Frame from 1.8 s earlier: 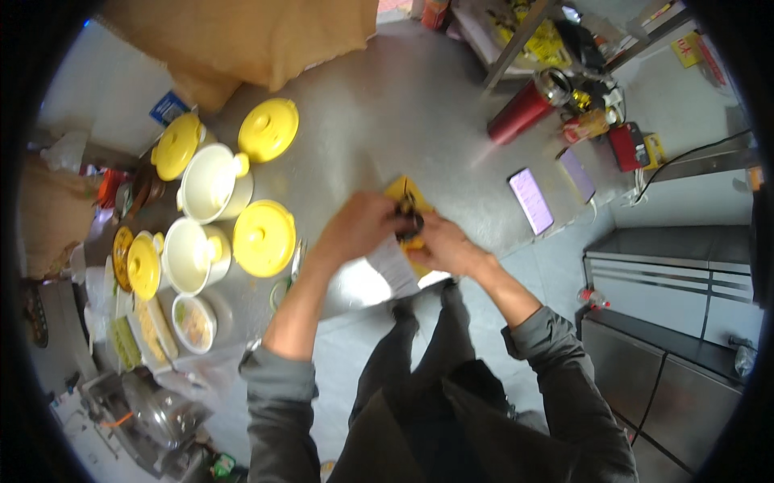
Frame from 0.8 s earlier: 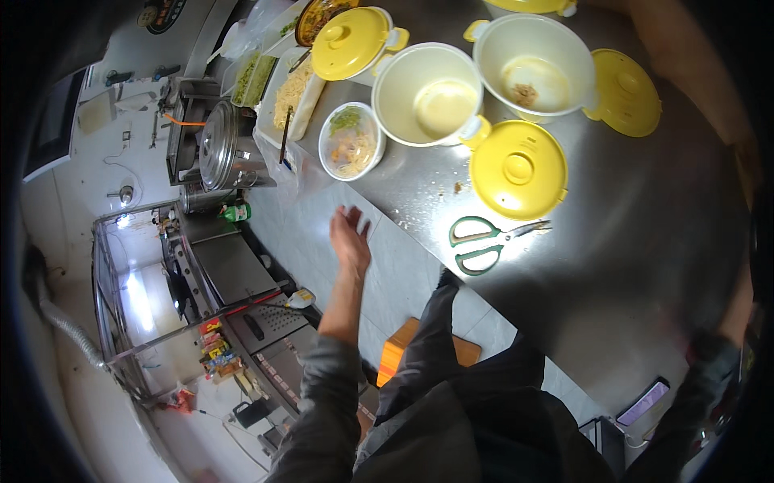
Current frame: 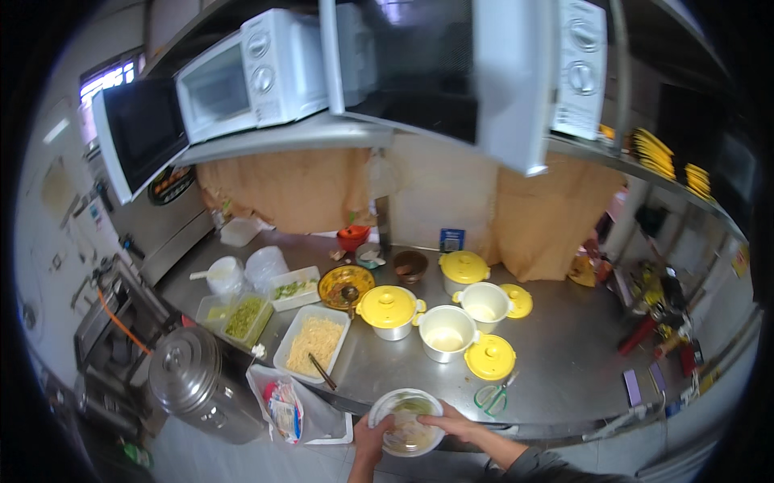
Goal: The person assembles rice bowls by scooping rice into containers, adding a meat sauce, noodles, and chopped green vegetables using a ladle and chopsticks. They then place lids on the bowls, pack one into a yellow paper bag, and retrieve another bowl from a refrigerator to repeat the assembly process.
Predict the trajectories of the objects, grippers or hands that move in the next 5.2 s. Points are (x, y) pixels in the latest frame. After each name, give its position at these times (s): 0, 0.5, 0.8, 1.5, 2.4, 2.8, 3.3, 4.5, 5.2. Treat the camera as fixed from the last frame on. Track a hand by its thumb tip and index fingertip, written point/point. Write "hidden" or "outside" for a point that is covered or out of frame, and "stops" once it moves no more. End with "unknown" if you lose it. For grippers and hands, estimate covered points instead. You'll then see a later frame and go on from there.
lidded white bowl of noodles and greens: (406, 423) (621, 235) (492, 72) (441, 68) hidden hidden hidden hidden hidden
white microwave door: (435, 72) (387, 65) (327, 83) (375, 78) (371, 48) hidden hidden hidden hidden
left hand: (391, 418)/(389, 412) (439, 8)/(424, 3) (339, 5)/outside (319, 35)/(349, 35) (547, 65)/(506, 55) (556, 80)/(528, 70) (640, 403)/(637, 397) unknown
right hand: (420, 415)/(422, 409) (633, 231)/(598, 233) (542, 59)/(520, 75) (483, 56)/(484, 62) (573, 116)/(580, 126) (629, 409)/(618, 416) unknown

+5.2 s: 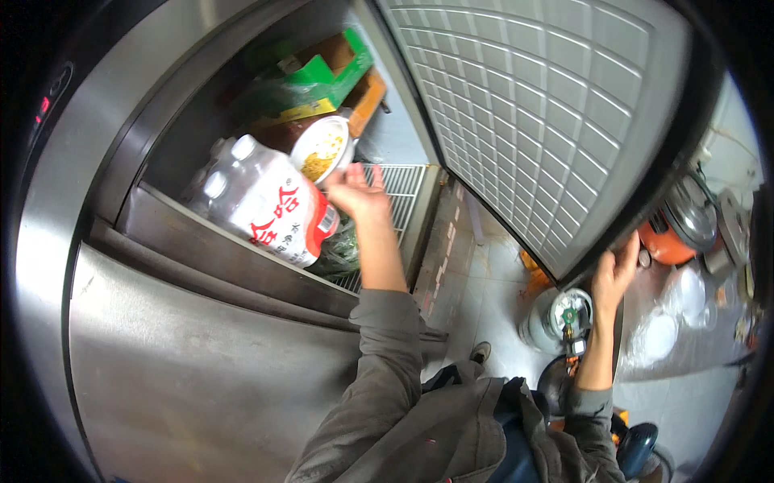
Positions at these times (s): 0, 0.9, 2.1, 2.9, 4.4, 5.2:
steel refrigerator door: (544, 127) (591, 359) hidden hidden hidden hidden
left hand: (333, 168)/(340, 164) (459, 373)/(481, 309) unknown
right hand: (610, 254)/(630, 224) (499, 294)/(547, 260) unknown

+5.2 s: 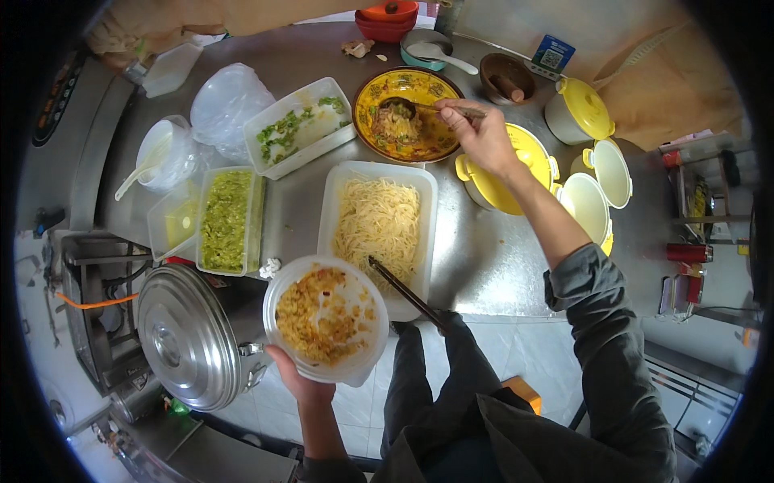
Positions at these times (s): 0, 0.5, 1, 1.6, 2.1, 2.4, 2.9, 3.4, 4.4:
white bowl of orange minced topping: (325, 319) (334, 347) (335, 352) (325, 364) (324, 362) (324, 361) (323, 359) (333, 354) hidden
long metal ladle: (426, 109) (444, 111) (426, 117) (303, 123) (286, 151) (303, 149) (419, 92) (430, 136) (402, 125)
left hand: (263, 345)/(289, 308) (278, 377)/(301, 340) (281, 384)/(301, 348) (279, 399)/(297, 363) unknown
right hand: (446, 114)/(439, 108) (457, 125)/(453, 115) (464, 150)/(439, 133) (309, 129)/(307, 119) (293, 142)/(297, 140) (335, 109)/(333, 117) (458, 95)/(448, 90) (450, 154)/(444, 139) (449, 157)/(426, 141)

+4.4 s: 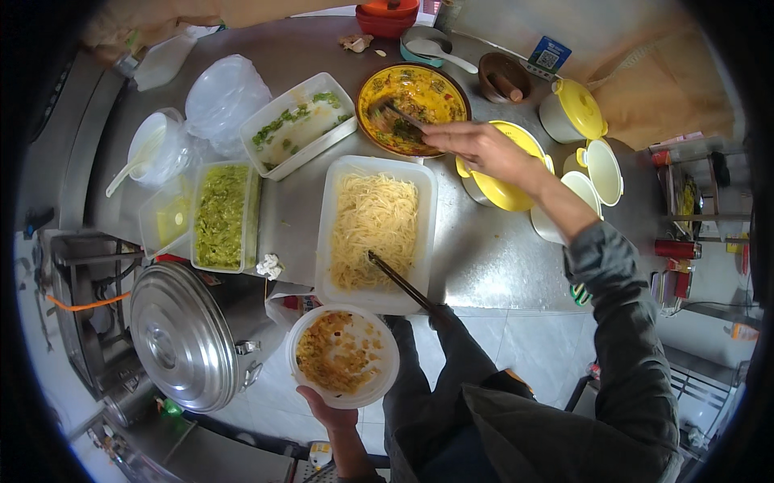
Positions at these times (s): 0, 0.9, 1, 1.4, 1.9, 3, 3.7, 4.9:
white bowl of orange minced topping: hidden (338, 338) (331, 314) (332, 204) (364, 171) (363, 176) (337, 323) (310, 53)
long metal ladle: (409, 120) (442, 115) (452, 113) (465, 126) (423, 217) (458, 118) (419, 116) (450, 124)
right hand: (454, 153)/(432, 137) (469, 158)/(456, 139) (476, 153)/(466, 133) (498, 158)/(493, 137) (469, 240)/(462, 224) (495, 132)/(486, 120) (447, 117)/(441, 110) (473, 155)/(466, 140)

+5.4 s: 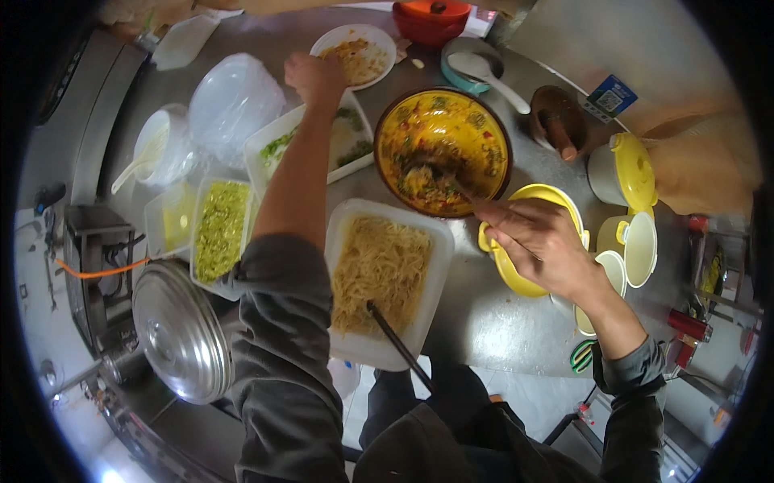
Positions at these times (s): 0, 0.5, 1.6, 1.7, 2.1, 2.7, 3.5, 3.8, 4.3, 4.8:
long metal ladle: (460, 190) (462, 190) hidden hidden hidden hidden (439, 172) stops
large steel pot lid: (181, 331) (181, 331) (181, 365) (205, 415) (325, 437) (206, 367) (183, 332) stops
white bowl of rice: hidden hidden (166, 325) (166, 325) (220, 277) (158, 361) (180, 440) (174, 431) (205, 433) (257, 431)
clear plastic bowl lid: hidden hidden (166, 324) (166, 324) (219, 275) (159, 359) (183, 438) (176, 428) outside outside
left hand: (333, 52)/(308, 58) (240, 323)/(275, 324) (162, 376)/(165, 366) (169, 340)/(176, 333) (216, 280)/(227, 292) (164, 371)/(170, 357) (182, 443)/(188, 427) (169, 429)/(178, 411) unknown
right hand: (503, 234)/(496, 221) (489, 248)/(465, 220) (161, 355)/(156, 342) (195, 394)/(190, 376) (318, 441)/(320, 426) (194, 360)/(200, 343) (169, 326)/(171, 311) (147, 376)/(152, 355) (210, 481)/(215, 470) outside

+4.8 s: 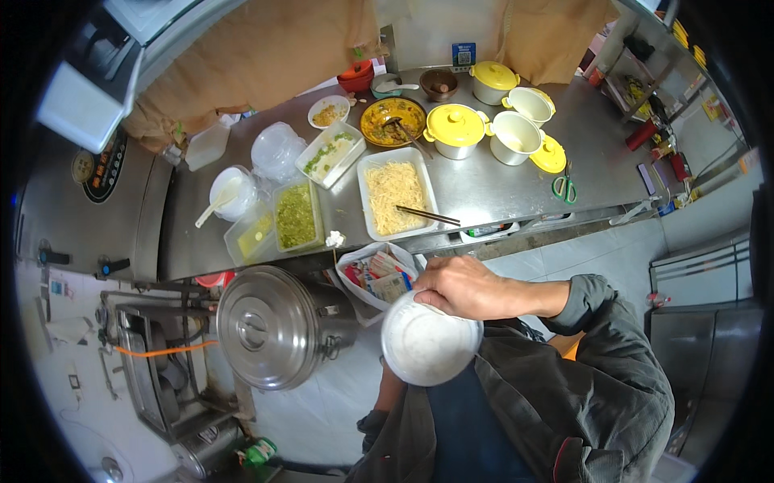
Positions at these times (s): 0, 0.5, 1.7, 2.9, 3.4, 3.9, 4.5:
long metal ladle: (403, 132) (403, 132) (418, 128) (415, 128) (405, 141) (425, 112) (399, 120)
white bowl of rice: (356, 321) (410, 252) (366, 220) (365, 140) (350, 152) (362, 140) (377, 141)
clear plastic bowl lid: (431, 336) (485, 209) (480, 189) stops
right hand: (423, 297)/(427, 292) (526, 209)/(526, 203) (435, 128)/(425, 123) (422, 120)/(420, 122) (428, 135)/(422, 137) (451, 106)/(443, 108) (429, 138)/(417, 127)

